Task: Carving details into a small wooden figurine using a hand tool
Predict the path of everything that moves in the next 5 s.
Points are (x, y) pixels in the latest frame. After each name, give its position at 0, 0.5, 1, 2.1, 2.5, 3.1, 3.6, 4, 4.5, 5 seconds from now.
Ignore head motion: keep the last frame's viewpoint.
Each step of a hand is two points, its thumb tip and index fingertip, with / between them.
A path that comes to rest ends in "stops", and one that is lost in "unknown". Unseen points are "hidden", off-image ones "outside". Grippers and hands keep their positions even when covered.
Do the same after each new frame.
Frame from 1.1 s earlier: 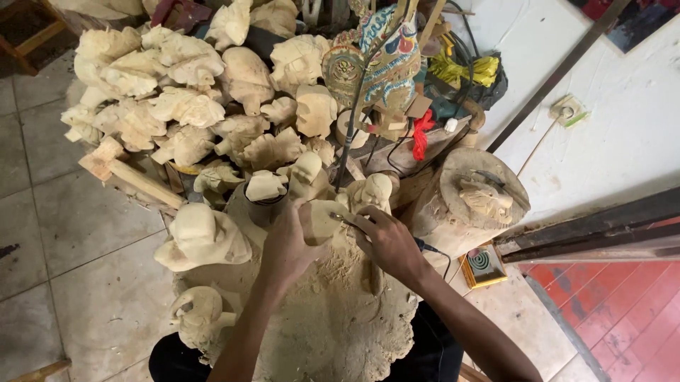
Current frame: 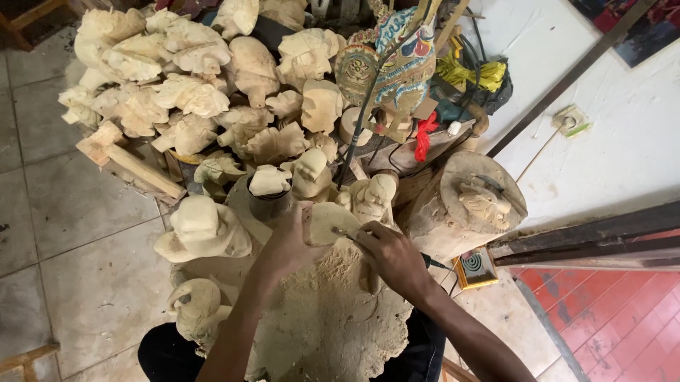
corded rotary carving tool: (387, 247) (389, 251) (391, 255) (393, 254) (392, 256) (391, 267) (390, 259) (390, 267) (388, 277) (386, 277)
left hand: (331, 253)/(312, 208) (338, 247)/(313, 207) (341, 238)/(315, 201) (341, 259)/(325, 204) (341, 249)/(320, 205) (351, 248)/(310, 204) (351, 252)/(324, 204) (343, 247)/(317, 202) (347, 245)/(313, 204) (349, 240)/(313, 200)
right hand: (360, 255)/(359, 247) (360, 251)/(359, 248) (358, 246)/(352, 244) (365, 242)/(362, 238) (363, 247)/(360, 243) (357, 254)/(343, 236) (363, 253)/(357, 246) (362, 261)/(358, 252) (355, 265)/(349, 251) (356, 266)/(348, 252)

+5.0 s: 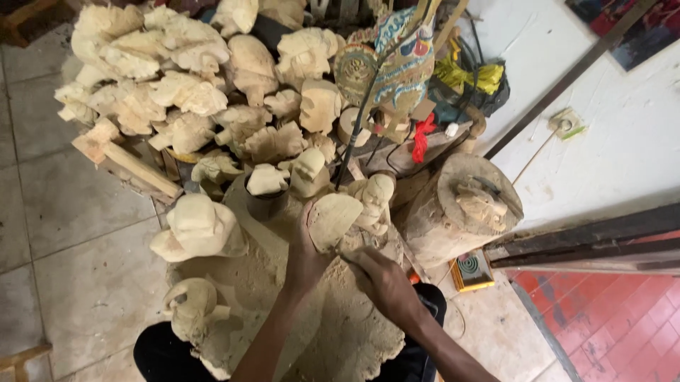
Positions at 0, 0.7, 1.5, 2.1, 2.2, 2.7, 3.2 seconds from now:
pale wooden figurine with flat oval base: (333, 220) (324, 232) (329, 235) (322, 234) (321, 235) (321, 232) (325, 236)
corded rotary carving tool: (382, 278) (406, 232) (391, 222) (372, 235) stops
left hand: (345, 242)/(309, 201) (328, 259)/(313, 208) (324, 260)/(315, 212) (330, 259)/(319, 214) (331, 257)/(319, 212) (334, 254)/(319, 215) (336, 255)/(320, 212)
right hand: (352, 268)/(344, 254) (381, 227)/(377, 216) (353, 223)/(353, 219) (336, 231)/(338, 228) (336, 231)/(338, 229) (337, 234)/(336, 236) (347, 229)/(341, 223)

